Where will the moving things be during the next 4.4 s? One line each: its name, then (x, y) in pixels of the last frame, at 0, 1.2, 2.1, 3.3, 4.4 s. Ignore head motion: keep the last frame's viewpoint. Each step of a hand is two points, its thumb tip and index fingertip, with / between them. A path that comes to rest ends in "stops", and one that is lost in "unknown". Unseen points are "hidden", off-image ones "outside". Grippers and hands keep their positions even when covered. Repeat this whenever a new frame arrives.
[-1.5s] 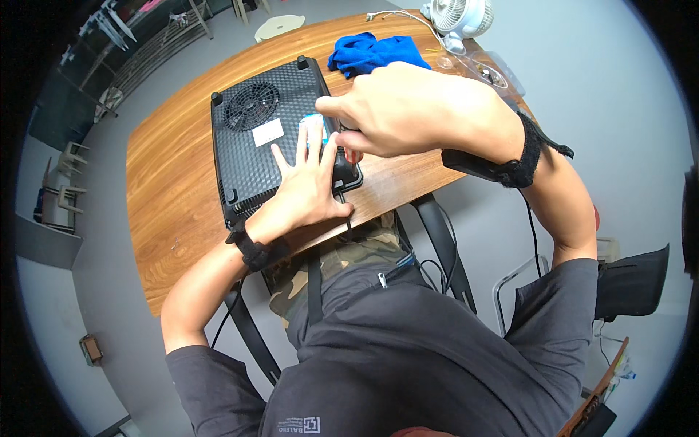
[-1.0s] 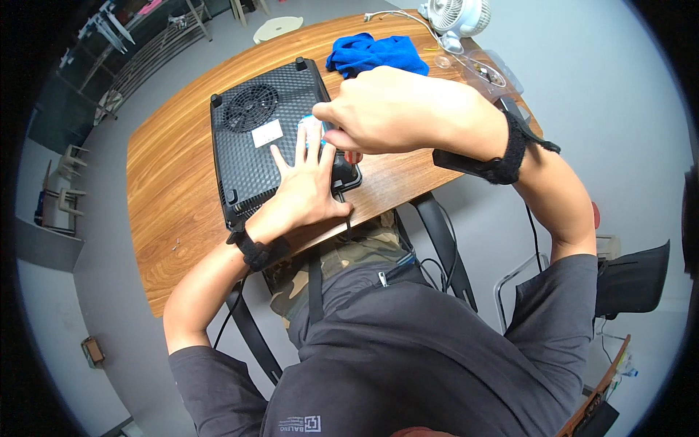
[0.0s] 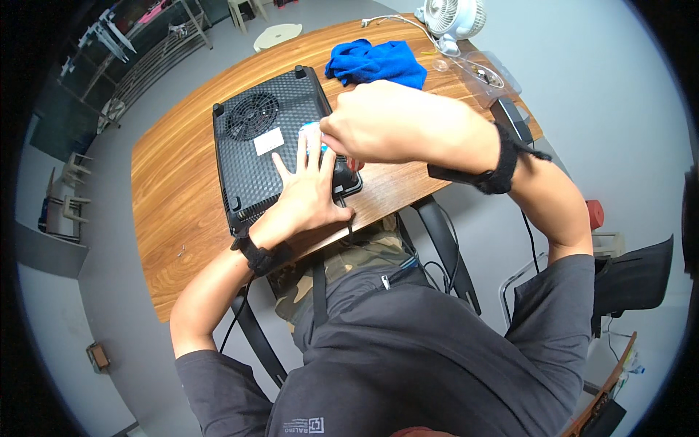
red and white screwdriver with star pattern: (352, 163) (338, 150) (349, 146) (347, 136) (345, 139)
right hand: (334, 148)/(349, 136) (337, 148)/(322, 118) (340, 142)/(378, 119) (348, 141)/(356, 115) (346, 144)/(351, 118)

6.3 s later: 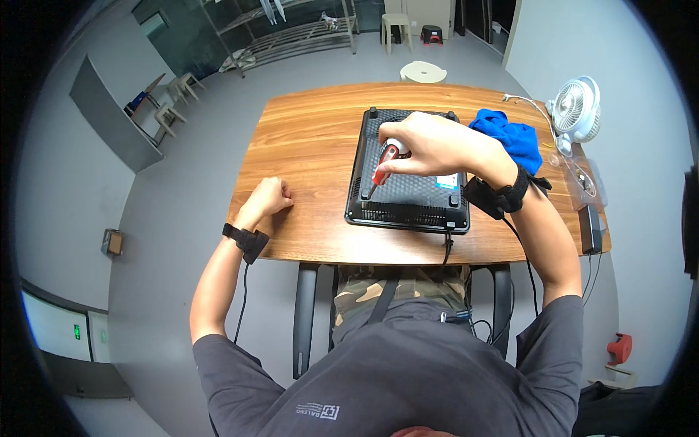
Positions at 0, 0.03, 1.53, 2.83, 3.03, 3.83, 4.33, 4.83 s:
red and white screwdriver with star pattern: (384, 165) (385, 164) (455, 141) (496, 127) (511, 126) (506, 100) (484, 84) (456, 89)
left hand: (289, 202)/(285, 198) (289, 203)/(285, 198) (396, 158)/(402, 159) (406, 123)/(420, 138) (414, 158)/(410, 150) (411, 167)/(417, 122) (407, 181)/(411, 136) (401, 149)/(403, 133)
right hand: (383, 170)/(396, 148) (383, 169)/(394, 147) (462, 145)/(469, 126) (509, 122)/(514, 120) (523, 121)/(530, 119) (511, 98)/(520, 92) (486, 77)/(495, 71) (452, 88)/(466, 83)

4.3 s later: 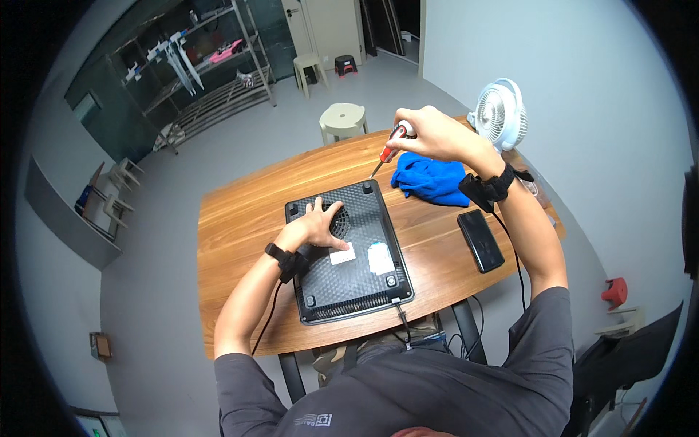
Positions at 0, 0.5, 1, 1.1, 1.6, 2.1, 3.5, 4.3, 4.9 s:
red and white screwdriver with star pattern: (391, 150) (366, 157) (357, 157) (357, 156) (357, 158) (356, 158) (356, 157) (353, 162) (354, 163)
left hand: (346, 254)/(339, 204) (331, 226)/(330, 206) (360, 173)/(356, 170) stops
right hand: (391, 144)/(400, 129) (362, 159)/(376, 146) (356, 161)/(366, 148) (356, 159)/(366, 148) (359, 160)/(367, 149) (357, 160)/(366, 148) (357, 161)/(365, 150) (351, 167)/(366, 156) (354, 162)/(354, 151)

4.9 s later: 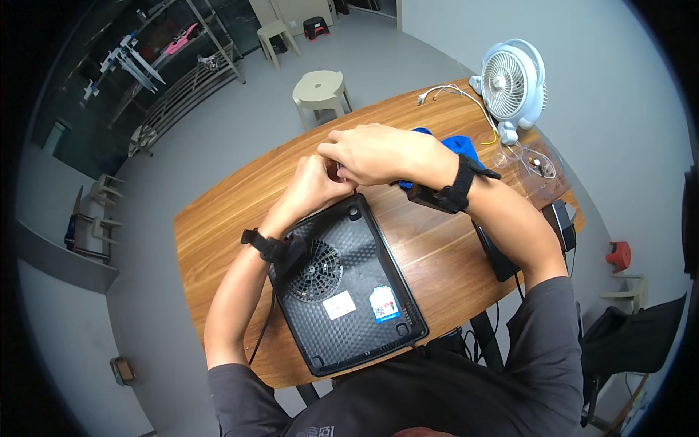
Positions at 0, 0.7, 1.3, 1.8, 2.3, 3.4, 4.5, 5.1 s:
red and white screwdriver with star pattern: (339, 170) (332, 171) (344, 172) (345, 172) (343, 177) (344, 179) (283, 212) (226, 312)
left hand: (353, 183)/(342, 177) (348, 189)/(339, 182) (356, 182)/(349, 167) (356, 183)/(350, 164) (356, 186)/(352, 171) (358, 187)/(353, 174) (283, 227)/(281, 208) (249, 340)/(245, 334)
right hand: (338, 173)/(336, 155) (330, 177)/(341, 160) (332, 168)/(352, 161) (335, 168)/(353, 160) (334, 171)/(351, 163) (333, 170)/(355, 162) (278, 219)/(285, 193) (219, 316)/(219, 291)

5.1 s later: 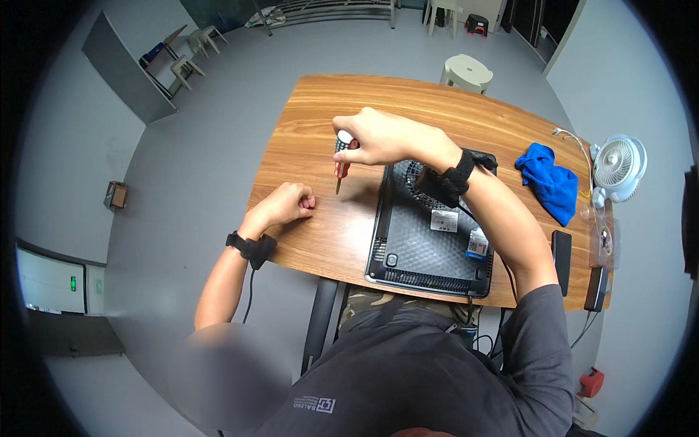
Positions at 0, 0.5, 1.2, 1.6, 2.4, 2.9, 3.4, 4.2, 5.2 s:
red and white screwdriver with star pattern: (343, 160) (349, 160) (386, 145) (428, 128) (442, 131) (442, 130) (441, 131) (443, 132) (430, 102)
left hand: (309, 213)/(309, 206) (314, 211)/(316, 206) (329, 203)/(325, 200) (383, 161)/(382, 159) (399, 166)/(398, 162) (400, 165)/(398, 162) (399, 165)/(399, 160) (399, 160)/(398, 155) (400, 158)/(395, 131)
right hand: (336, 157)/(350, 138) (344, 156)/(360, 141) (384, 141)/(398, 125) (429, 126)/(439, 109) (447, 127)/(457, 116) (446, 127)/(459, 116) (443, 130)/(453, 114) (448, 135)/(455, 115) (428, 103)/(440, 86)

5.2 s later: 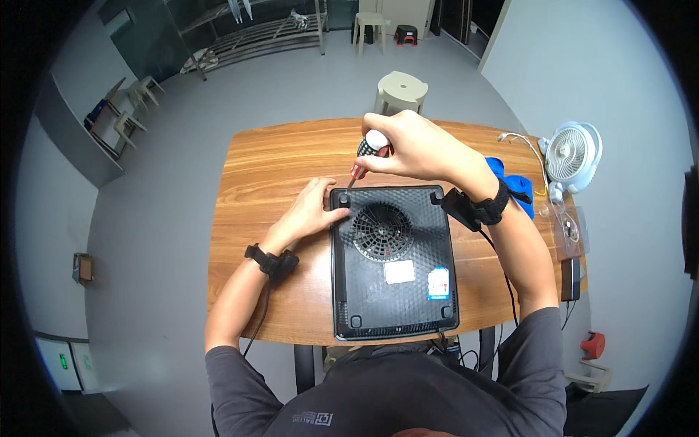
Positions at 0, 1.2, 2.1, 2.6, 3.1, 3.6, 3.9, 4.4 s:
red and white screwdriver with star pattern: (364, 161) (335, 162) (331, 164) (335, 164) (336, 164) (336, 165) (338, 170) (338, 171)
right hand: (362, 163)/(372, 139) (326, 165)/(349, 151) (326, 160)/(338, 149) (335, 161)/(348, 149) (332, 160)/(337, 145) (333, 161)/(339, 148) (335, 158)/(340, 143) (334, 160)/(345, 148)

